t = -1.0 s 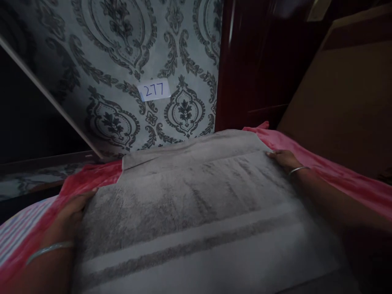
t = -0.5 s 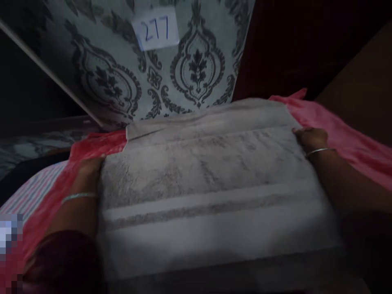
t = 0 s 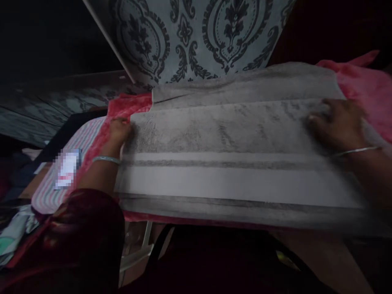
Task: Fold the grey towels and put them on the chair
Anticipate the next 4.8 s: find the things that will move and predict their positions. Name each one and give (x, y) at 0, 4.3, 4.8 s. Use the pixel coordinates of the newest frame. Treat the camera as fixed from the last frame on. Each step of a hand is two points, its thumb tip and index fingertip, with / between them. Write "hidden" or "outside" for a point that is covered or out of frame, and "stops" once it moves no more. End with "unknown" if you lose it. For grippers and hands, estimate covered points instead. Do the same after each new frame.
grey towel with pale stripes: (230, 154) (205, 138) (228, 155)
right hand: (303, 114)/(317, 105) (343, 192)/(322, 177) (381, 202)/(356, 186)

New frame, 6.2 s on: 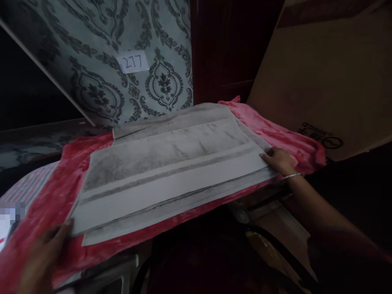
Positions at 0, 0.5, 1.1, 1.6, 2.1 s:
grey towel with pale stripes: (175, 165) (183, 165) stops
right hand: (260, 154)/(264, 154) (255, 158)/(254, 155) (199, 193)/(193, 187) (203, 190)/(198, 187) (203, 190)/(197, 187)

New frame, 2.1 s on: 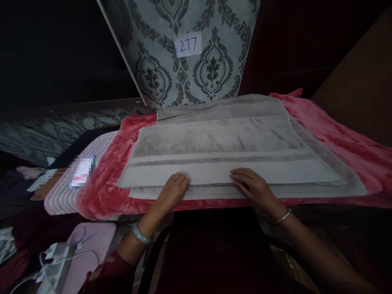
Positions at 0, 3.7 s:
left hand: (186, 183)/(187, 188) (173, 160)/(172, 149)
right hand: (235, 182)/(229, 178) (242, 156)/(240, 146)

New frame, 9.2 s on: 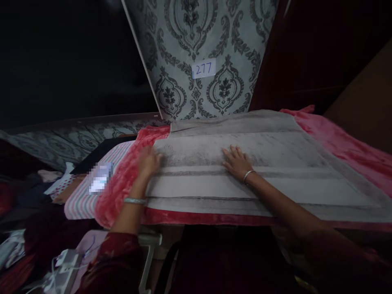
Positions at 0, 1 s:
right hand: (222, 163)/(222, 152) (193, 172)/(191, 175)

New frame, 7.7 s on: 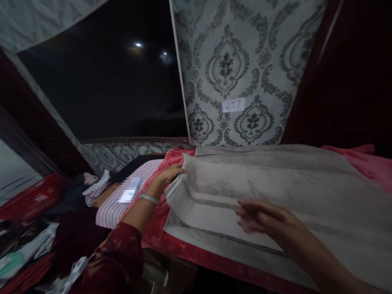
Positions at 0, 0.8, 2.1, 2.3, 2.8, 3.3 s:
grey towel with pale stripes: (269, 203) (280, 204) (302, 211) (297, 208) (294, 210) (300, 210)
left hand: (187, 174)/(191, 169) (219, 171)/(219, 167) (226, 184)/(220, 173) stops
right hand: (252, 208)/(237, 200) (255, 190)/(249, 184) unknown

